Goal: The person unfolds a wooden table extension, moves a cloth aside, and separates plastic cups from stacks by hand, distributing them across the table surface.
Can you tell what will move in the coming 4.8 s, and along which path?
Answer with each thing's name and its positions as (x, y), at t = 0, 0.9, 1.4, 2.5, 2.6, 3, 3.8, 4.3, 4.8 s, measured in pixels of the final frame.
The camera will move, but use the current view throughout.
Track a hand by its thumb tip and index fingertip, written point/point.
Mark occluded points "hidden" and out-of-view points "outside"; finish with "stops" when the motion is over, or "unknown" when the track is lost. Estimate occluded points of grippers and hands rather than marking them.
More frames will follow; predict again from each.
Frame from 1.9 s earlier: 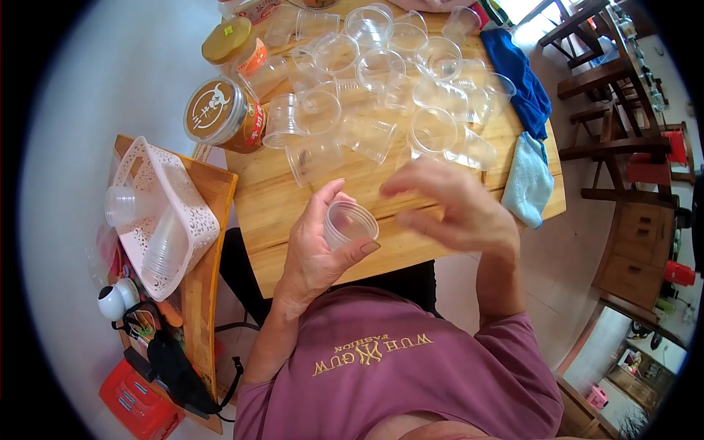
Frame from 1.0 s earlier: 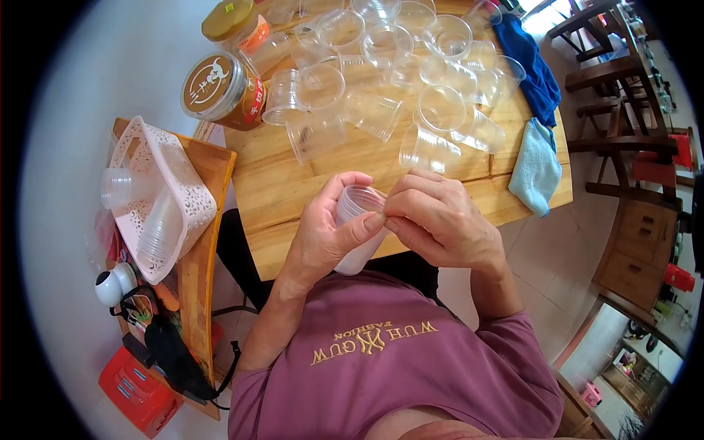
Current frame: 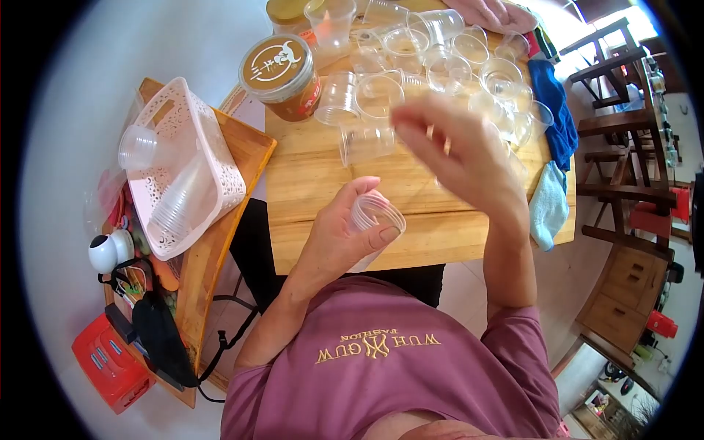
short stack of clear plastic cups: (374, 223) (383, 230) (381, 224) (392, 229) (394, 230) (394, 223) (389, 227) (394, 231) (390, 234)
clear plastic cup: hidden (439, 138) (388, 7) hidden hidden hidden hidden hidden hidden
clear plastic cup: hidden hidden hidden hidden hidden (401, 213) (441, 123) stops
clear plastic cup: hidden hidden hidden hidden hidden hidden hidden (401, 221) (420, 197)
left hand: (396, 230)/(378, 184) (406, 238)/(387, 182) (403, 238)/(383, 178) (421, 227)/(403, 173) (420, 226)/(406, 176) (415, 226)/(406, 190) (415, 234)/(404, 194) (408, 236)/(404, 197) (393, 229)/(400, 199)
right hand: (410, 124)/(410, 111) (476, 152)/(480, 150) (431, 117)/(432, 90) (429, 227)/(427, 215) (429, 226)/(431, 217) (431, 227)/(433, 222) (426, 230)/(424, 219) (424, 240)/(428, 230) (439, 213)/(446, 210)

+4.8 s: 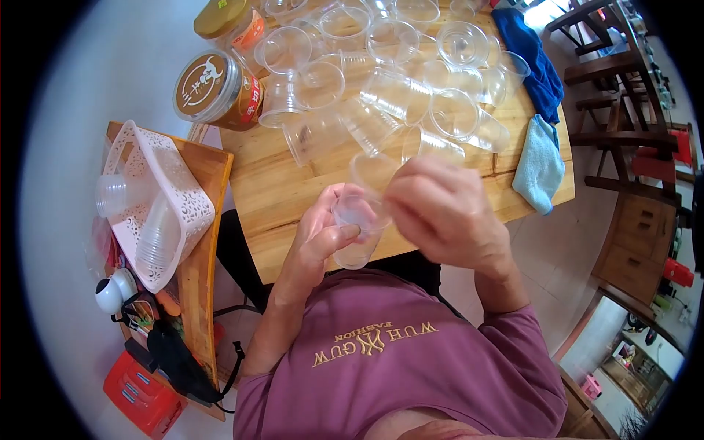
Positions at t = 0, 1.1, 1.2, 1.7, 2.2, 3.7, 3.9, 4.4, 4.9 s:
short stack of clear plastic cups: (356, 229) (353, 226) (352, 226) (348, 228) (348, 233) (422, 70) stops
clear plastic cup: (372, 187) (396, 50) (391, 44) (391, 44) hidden hidden hidden hidden hidden
clear plastic cup: hidden hidden hidden (421, 33) (335, 53) (347, 50) stops
left hand: (350, 227)/(360, 189) (342, 222)/(352, 189) (342, 223)/(351, 189) (333, 226)/(342, 190) (334, 233)/(342, 198) (363, 226)/(362, 203) (368, 226)/(363, 205) (324, 249)/(315, 215) (74, 246)/(78, 234)
right hand: (393, 203)/(400, 198) (420, 64)/(427, 51) (414, 39)/(422, 25) (431, 23)/(434, 13) (367, 47)/(369, 26) (457, 88)/(470, 61) (451, 85)/(462, 57) (459, 110)/(463, 84) (425, 175)/(420, 166)

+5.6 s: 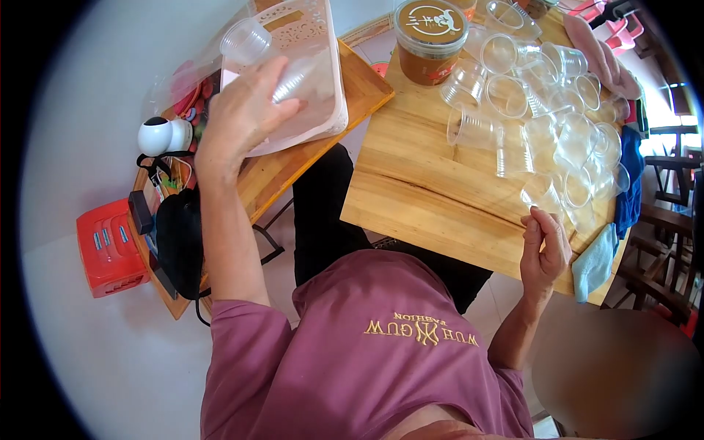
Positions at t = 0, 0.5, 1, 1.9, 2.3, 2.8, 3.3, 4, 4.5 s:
tall stack of clear plastic cups: (288, 88) (380, 120) (476, 209) (480, 231) (463, 224) (460, 219) stops
clear plastic cup: hidden hidden hidden (473, 233) (593, 156) (529, 198) stops
left hand: (300, 99)/(279, 70) (326, 98)/(352, 50) (370, 145)/(422, 117) (466, 261)/(492, 203) (463, 253)/(479, 196) (460, 247)/(473, 189) (463, 249)/(475, 191) (464, 245)/(474, 188) (467, 244)/(474, 188)
right hand: (531, 218)/(533, 209) (475, 234)/(490, 210) (513, 214)/(517, 205) (509, 216)/(515, 215) (619, 176)/(616, 173) (591, 148)/(594, 135) (626, 107)/(628, 106) (618, 92)/(621, 97) (617, 108)/(616, 106)

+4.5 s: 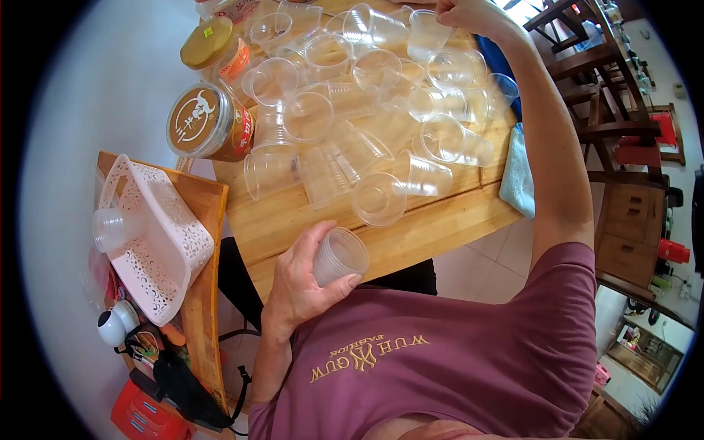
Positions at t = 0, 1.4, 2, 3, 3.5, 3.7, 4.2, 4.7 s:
tall stack of clear plastic cups: (340, 257) (344, 259) (337, 263) (364, 264) (365, 265) (363, 263) (365, 260) (365, 269)
clear plastic cup: (427, 35) outside outside hidden hidden hidden hidden hidden
clear plastic cup: hidden hidden hidden (382, 242) (495, 32) (483, 33) (480, 39) (480, 39)
left hand: (357, 278)/(332, 225) (360, 278)/(337, 224) (355, 287)/(327, 228) (384, 287)/(363, 228) (384, 288)/(357, 230) (384, 285)/(358, 231) (387, 285)/(358, 224) (388, 302)/(364, 223)
right hand: (441, 16)/(441, 15) outside outside (425, 273)/(431, 266) (508, 35)/(509, 36) (504, 35)/(503, 36) (515, 43)/(512, 41) (409, 299)/(420, 283)

